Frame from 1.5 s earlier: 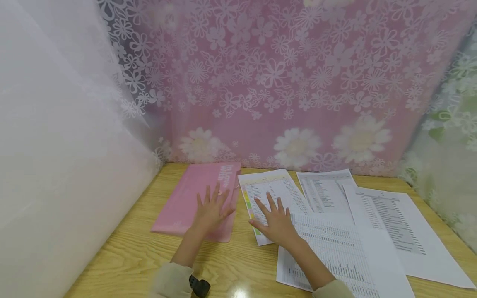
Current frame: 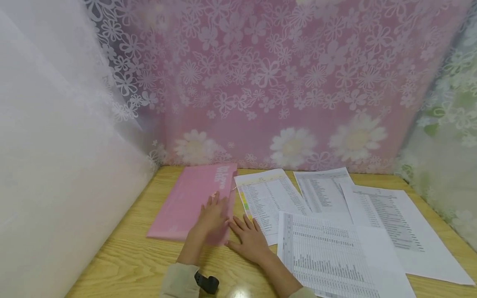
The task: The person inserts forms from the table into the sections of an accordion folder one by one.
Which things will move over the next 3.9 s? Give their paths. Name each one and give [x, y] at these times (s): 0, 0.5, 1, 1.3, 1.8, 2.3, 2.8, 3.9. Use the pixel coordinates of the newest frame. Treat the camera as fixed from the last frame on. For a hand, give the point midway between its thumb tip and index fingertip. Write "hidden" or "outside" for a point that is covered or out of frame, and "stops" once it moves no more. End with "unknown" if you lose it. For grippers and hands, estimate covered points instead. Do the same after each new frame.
left hand: [233, 206] [219, 195] [201, 193] [196, 190] [190, 189] [195, 190] stops

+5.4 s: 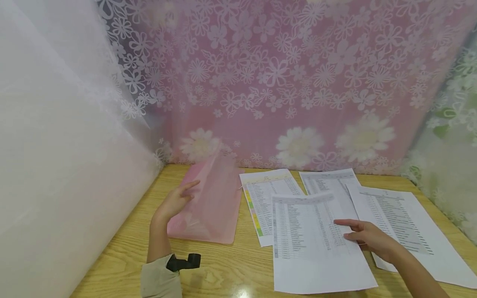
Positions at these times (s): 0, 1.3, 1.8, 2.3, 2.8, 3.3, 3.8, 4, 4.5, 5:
printed form with gray header: [316, 240] [282, 185] [260, 177] [243, 180] [233, 183] [227, 184] [222, 184] stops
right hand: [342, 227] [315, 184] [292, 177] [273, 176] [263, 178] [256, 179] [249, 178] [249, 176] [244, 187] [243, 190]

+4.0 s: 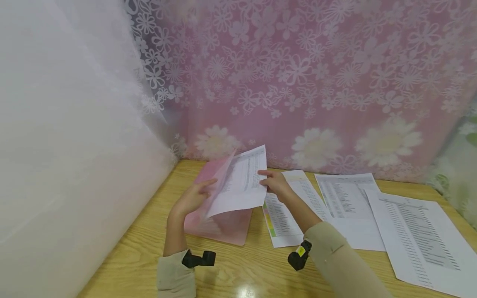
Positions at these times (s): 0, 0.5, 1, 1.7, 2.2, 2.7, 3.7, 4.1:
printed form with gray header: [238, 183] [237, 182] [236, 182] [234, 181] [230, 183] [229, 185] stops
right hand: [264, 176] [260, 187] [258, 190] [254, 188] [244, 191] [237, 194] [241, 189] [237, 191]

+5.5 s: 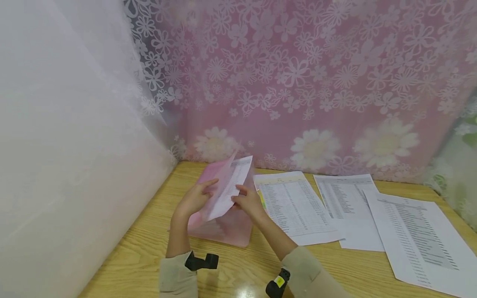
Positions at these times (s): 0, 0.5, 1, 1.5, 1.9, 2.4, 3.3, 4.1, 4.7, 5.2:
printed form with yellow and green highlights: [293, 207] [293, 207] [293, 207] [293, 207] [293, 207] [293, 207] [296, 207] [294, 208] [298, 188] [285, 184]
right hand: [239, 191] [253, 185] [290, 188] [327, 194] [339, 211] [333, 220] [334, 221] [322, 209] [329, 195] [317, 191]

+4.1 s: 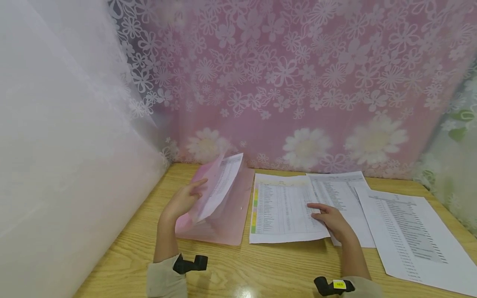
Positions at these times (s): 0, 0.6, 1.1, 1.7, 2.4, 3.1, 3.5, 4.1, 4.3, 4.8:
printed form with yellow and green highlights: [285, 207] [288, 188] [276, 184] [265, 185] [258, 189] [249, 189] [245, 190] [240, 193] [237, 191] [233, 194]
right hand: [314, 208] [320, 193] [308, 190] [297, 190] [291, 193] [281, 193] [277, 194] [268, 195] [263, 194] [253, 193]

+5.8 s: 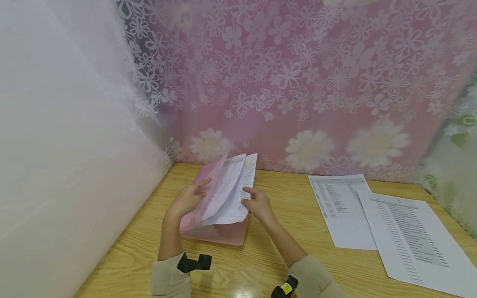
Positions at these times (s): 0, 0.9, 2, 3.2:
printed form with yellow and green highlights: [234, 198] [227, 207] stops
right hand: [247, 194] [235, 199] [239, 196] [348, 190]

